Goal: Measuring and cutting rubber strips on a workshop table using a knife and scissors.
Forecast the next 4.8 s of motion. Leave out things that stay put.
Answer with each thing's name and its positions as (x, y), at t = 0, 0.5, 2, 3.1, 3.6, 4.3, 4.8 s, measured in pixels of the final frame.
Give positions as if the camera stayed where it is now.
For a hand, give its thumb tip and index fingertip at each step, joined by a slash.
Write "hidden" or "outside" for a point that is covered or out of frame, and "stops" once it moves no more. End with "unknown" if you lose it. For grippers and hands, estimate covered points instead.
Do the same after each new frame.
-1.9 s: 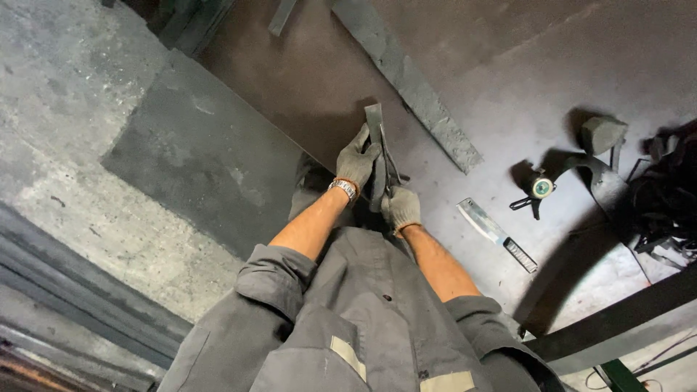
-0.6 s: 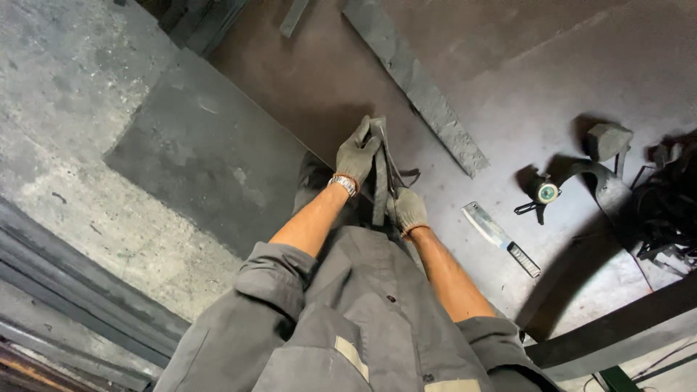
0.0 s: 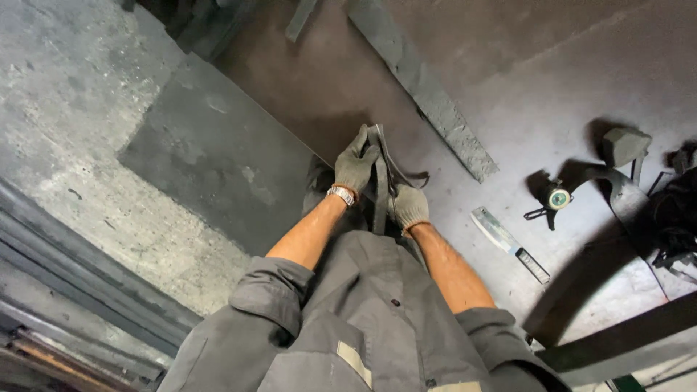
metal scissors: (391, 181) (390, 175) (389, 161) (395, 238) (381, 235) (378, 238) (368, 187)
short rubber strip: (380, 177) (380, 178) (354, 141) outside stops
thin rubber offcut: (403, 176) (402, 169) (392, 154) (395, 173) (536, 224) hidden hidden
long wide rubber strip: (420, 87) (420, 87) (420, 87) (420, 87) (420, 87) (377, 106) (401, 35)
left hand: (375, 147)/(363, 124) (377, 154)/(366, 130) (362, 113)/(362, 100) (366, 174)/(369, 170) (517, 233)/(529, 214) (396, 138)/(406, 131) (342, 120)/(348, 121)
right hand: (386, 187)/(393, 191) (385, 183)/(394, 187) (387, 181)/(399, 187) (370, 243)/(373, 248) (370, 248)/(370, 255) (366, 253)/(367, 258) (352, 204)/(351, 218)

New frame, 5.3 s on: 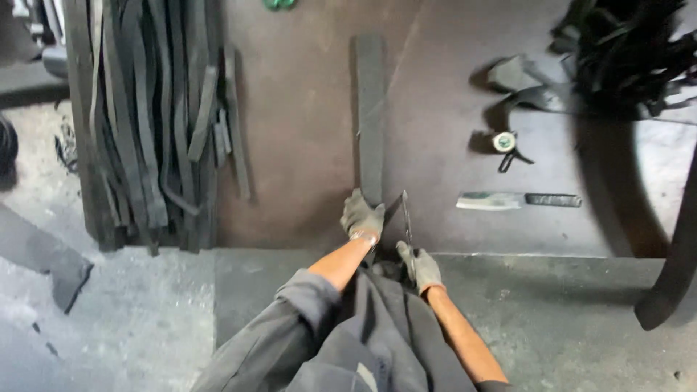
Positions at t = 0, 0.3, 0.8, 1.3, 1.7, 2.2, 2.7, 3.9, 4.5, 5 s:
metal scissors: (408, 231) (401, 239) (389, 227) (389, 225) (387, 224) (387, 224) (385, 223) (380, 233) stops
left hand: (381, 207)/(356, 192) (379, 198)/(370, 195) (377, 196)/(378, 189) (375, 197)/(370, 183) (374, 200)/(370, 183) (369, 195)/(369, 186) (374, 193)/(374, 194) (383, 191)/(378, 203) (374, 189)/(370, 189) (368, 186)/(369, 182)
right hand: (398, 247)/(408, 260) (393, 252)/(400, 256) (380, 237)/(395, 243) (380, 241)/(387, 244) (376, 243)/(380, 238) (379, 242)/(381, 239) (378, 244)/(382, 242) (374, 242)/(380, 250) (381, 258)/(375, 249) (376, 258)/(371, 256)

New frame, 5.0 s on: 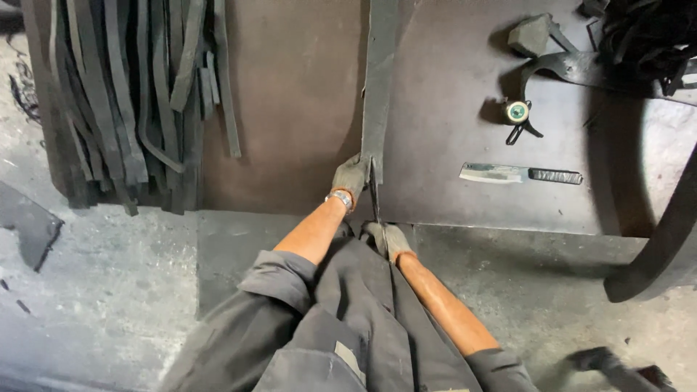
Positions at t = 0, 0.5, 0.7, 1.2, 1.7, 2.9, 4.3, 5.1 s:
metal scissors: (377, 207) (380, 185) (386, 187) (382, 193) (380, 200) (378, 196) (380, 185) (378, 188)
long wide rubber strip: (378, 85) (381, 96) (386, 95) (387, 98) (384, 97) (382, 98) (377, 100) (382, 105)
left hand: (366, 158)/(367, 154) (374, 174)/(376, 178) (380, 177)/(379, 179) (393, 154)/(381, 167) (390, 152)/(378, 167) (373, 149)/(369, 149) (372, 168)/(368, 165) (386, 142)/(379, 155)
right hand: (371, 234)/(365, 231) (376, 202)/(377, 209) (378, 202)/(380, 204) (374, 204)/(378, 208) (372, 204)/(377, 211) (375, 218)/(372, 219) (377, 205)/(379, 208) (371, 197)/(375, 199)

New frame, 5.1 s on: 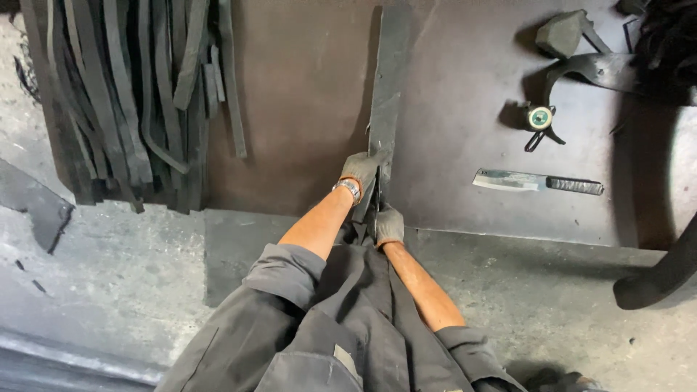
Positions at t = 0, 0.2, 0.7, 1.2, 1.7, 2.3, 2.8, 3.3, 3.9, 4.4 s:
long wide rubber strip: (384, 111) (383, 110) (384, 108) (387, 121) (383, 138) (387, 130) (388, 130) (389, 130) (386, 140) (385, 142)
left hand: (388, 151)/(380, 162) (386, 147)/(379, 158) (385, 149)/(373, 161) (374, 156)/(365, 155) (371, 174)/(366, 181) (391, 150)/(380, 162) (391, 149)/(375, 161) (382, 154)/(371, 157) (373, 155)/(369, 173) (374, 154)/(370, 170)
right hand: (372, 204)/(376, 205) (371, 202)/(376, 208) (372, 204)/(375, 210) (372, 218)/(376, 222) (377, 204)/(382, 212) (375, 204)/(376, 205) (376, 202)/(376, 197) (374, 206)/(375, 202) (378, 218)/(378, 220) (379, 221)/(380, 226)

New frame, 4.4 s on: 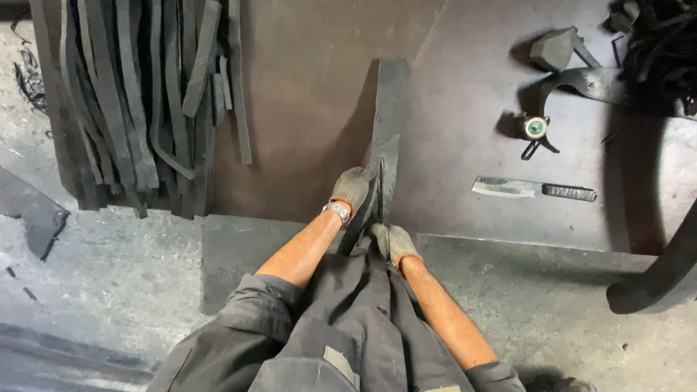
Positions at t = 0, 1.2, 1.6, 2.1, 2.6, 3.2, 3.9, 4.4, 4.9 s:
metal scissors: (382, 205) (378, 179) (377, 185) (377, 196) (368, 191) (373, 169) (379, 171) (383, 181) (375, 156)
long wide rubber strip: (383, 152) (377, 150) (380, 149) (382, 149) (368, 158) (368, 166) (381, 158) (384, 153) (376, 151)
left hand: (372, 164)/(368, 179) (377, 160)/(364, 169) (383, 142)/(371, 154) (379, 146)/(368, 158) (359, 143)/(351, 154) (359, 158)/(353, 156) (378, 129)/(370, 145) (380, 127)/(370, 142) (361, 131)/(354, 117)
right hand: (378, 230)/(379, 235) (375, 199)/(377, 200) (372, 202)/(378, 206) (372, 202)/(373, 200) (364, 212)/(372, 215) (369, 195)/(371, 197) (378, 187)/(381, 187) (377, 189)/(379, 186) (375, 176)/(379, 179)

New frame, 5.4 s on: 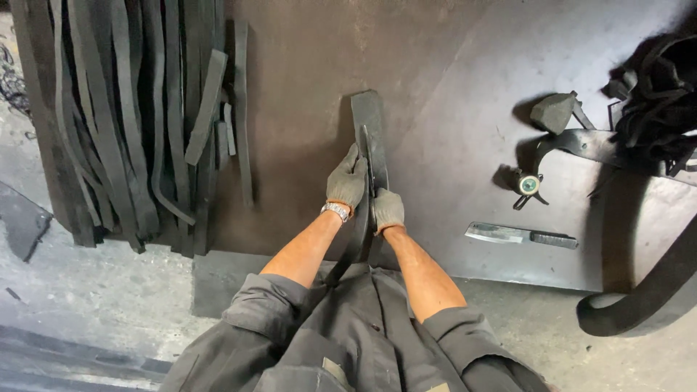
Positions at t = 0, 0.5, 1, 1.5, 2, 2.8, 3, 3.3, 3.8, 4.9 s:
metal scissors: (370, 174) (376, 175) (374, 168) (374, 162) (373, 159) (373, 155) (372, 155) (374, 149) (372, 145) (379, 136)
left hand: (363, 160)/(356, 143) (360, 140)/(348, 122) (360, 145)/(347, 126) (359, 146)/(347, 128) (359, 143)/(346, 126) (356, 140)/(343, 124) (355, 139)/(341, 119) (356, 136)/(341, 117) (359, 140)/(345, 122) (362, 143)/(356, 138)
right hand: (371, 194)/(376, 197) (381, 194)/(385, 197) (377, 190)/(381, 193) (375, 181)/(380, 185) (374, 182)/(381, 185) (374, 180)/(382, 186) (376, 175)/(381, 180) (377, 178)/(385, 179) (372, 169)/(379, 174) (380, 161)/(386, 163)

